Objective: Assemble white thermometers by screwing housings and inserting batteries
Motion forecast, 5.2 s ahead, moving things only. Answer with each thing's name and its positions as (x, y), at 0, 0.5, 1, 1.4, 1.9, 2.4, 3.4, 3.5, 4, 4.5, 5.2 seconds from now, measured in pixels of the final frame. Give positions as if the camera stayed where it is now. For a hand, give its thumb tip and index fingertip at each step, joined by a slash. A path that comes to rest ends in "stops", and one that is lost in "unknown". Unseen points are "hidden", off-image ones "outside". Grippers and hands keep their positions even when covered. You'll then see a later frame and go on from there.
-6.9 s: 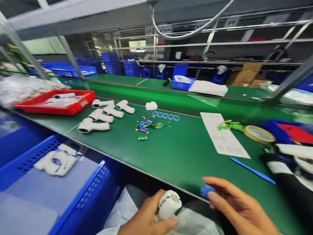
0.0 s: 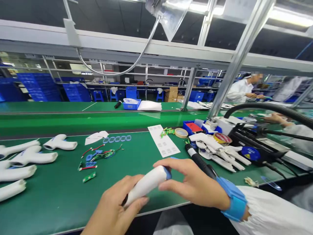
white infrared thermometer: (144, 186) (151, 174) (148, 177) (145, 177) (146, 178) (146, 177) (146, 161) (139, 168) (139, 184) (132, 195) (130, 213)
black electric screwdriver: (200, 161) (209, 172) (232, 137) (202, 137) (187, 139) (174, 141) (212, 172) (212, 172) (206, 170) (201, 167) (201, 167)
blue battery cover: (168, 172) (169, 179) (170, 183) (170, 185) (171, 184) (170, 184) (150, 151) (138, 146) (128, 154) (123, 158) (128, 166)
left hand: (146, 199)/(149, 182) (143, 172)/(152, 168) (157, 191)/(156, 174) (163, 193)/(159, 176) (164, 193)/(160, 175) (164, 192)/(159, 175) (152, 162)/(150, 149) (144, 152)/(141, 146) (131, 152)/(139, 160) (123, 156)/(132, 165) (127, 166)/(136, 174)
right hand: (157, 189)/(152, 170) (227, 172)/(202, 169) (262, 143)/(246, 129) (224, 131)/(193, 129) (202, 140)/(178, 134) (185, 137)/(167, 139) (221, 176)/(207, 177) (225, 176)/(205, 177) (159, 140)/(158, 136) (150, 134)/(149, 133) (127, 171)/(133, 159)

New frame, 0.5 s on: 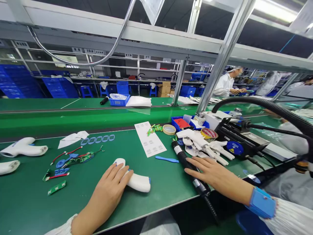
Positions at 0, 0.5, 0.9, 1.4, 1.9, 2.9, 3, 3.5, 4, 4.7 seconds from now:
white infrared thermometer: (130, 178) (126, 182) (124, 182) (125, 183) (125, 182) (120, 166) (111, 176) (109, 195) (101, 209) outside
black electric screwdriver: (192, 171) (211, 137) (176, 139) (158, 143) (145, 145) (194, 172) (194, 171) (188, 170) (182, 168) (182, 168)
blue battery cover: (150, 181) (151, 187) (151, 188) (151, 188) (151, 187) (127, 154) (112, 150) (99, 159) (95, 164) (94, 177)
left hand: (121, 177)/(132, 171) (136, 197)/(136, 178) (142, 198)/(140, 179) (144, 198)/(140, 179) (143, 197)/(140, 179) (127, 168)/(128, 152) (117, 157)/(117, 149) (103, 157)/(113, 166) (94, 162)/(106, 172) (89, 179)/(107, 183)
right hand: (209, 169)/(186, 168) (242, 144)/(226, 127) (200, 133)/(169, 129) (176, 143)/(154, 135) (159, 139)/(143, 141) (203, 175)/(189, 177) (208, 174)/(188, 176) (144, 138)/(144, 135) (133, 133)/(133, 132) (87, 186)/(99, 168)

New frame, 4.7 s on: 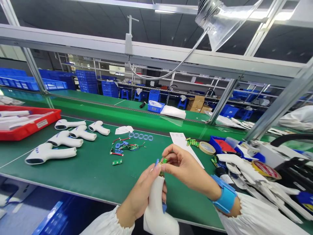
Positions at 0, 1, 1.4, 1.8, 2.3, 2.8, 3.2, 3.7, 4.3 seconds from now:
white infrared thermometer: (156, 206) (165, 209) (162, 179) (149, 180) (147, 170) (144, 149) (133, 170) (143, 162) (147, 152)
blue battery cover: (157, 163) (164, 186) hidden hidden hidden hidden hidden hidden hidden
left hand: (159, 162)/(162, 173) (181, 184)/(182, 188) (184, 219)/(196, 218) (144, 173)/(144, 161) (123, 151)/(132, 146) (112, 155)/(118, 149) (131, 145)/(137, 163) (145, 131)/(153, 146) (143, 127)/(154, 138)
right hand: (159, 167)/(164, 157) (176, 190)/(159, 173) (164, 183)/(160, 185) (154, 194)/(149, 185) (151, 192)/(149, 184) (149, 162)/(142, 160) (135, 143)/(124, 158) (142, 136)/(135, 142) (152, 130)/(139, 138)

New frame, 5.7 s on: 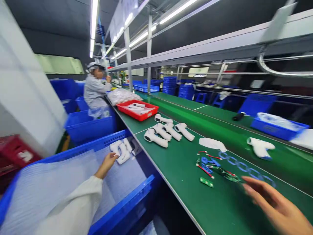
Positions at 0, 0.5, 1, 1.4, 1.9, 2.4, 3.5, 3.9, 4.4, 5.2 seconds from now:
white infrared thermometer: (115, 149) (112, 147) (105, 142) (198, 180) outside outside outside (264, 229) outside outside

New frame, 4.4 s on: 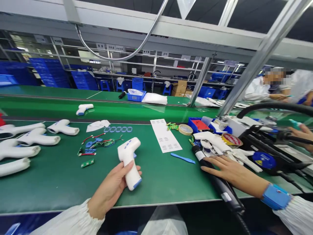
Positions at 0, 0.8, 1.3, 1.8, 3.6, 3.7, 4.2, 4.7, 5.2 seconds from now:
white infrared thermometer: (129, 161) (142, 167) (143, 166) (143, 166) (141, 128) (138, 137) (131, 169) (134, 167) (132, 162)
black electric screwdriver: (216, 178) (200, 139) (177, 139) (170, 140) (209, 162) stops
blue plastic pry tool: (183, 158) (183, 158) (183, 158) (183, 158) (183, 158) (183, 158) (175, 157) (169, 176) hidden
left hand: (134, 164)/(133, 160) (146, 187)/(145, 184) (155, 189)/(156, 171) (156, 189)/(156, 171) (166, 132)/(164, 128) (165, 139)/(161, 136) (154, 181)/(154, 169) (155, 183)/(158, 169) (156, 172)/(154, 166)
right hand: (222, 167)/(201, 168) (223, 139)/(186, 126) (197, 138)/(171, 131) (186, 137)/(163, 135) (224, 167)/(214, 160) (225, 166)/(216, 160) (179, 159)/(179, 161) (167, 175)/(165, 179) (158, 165)/(156, 165)

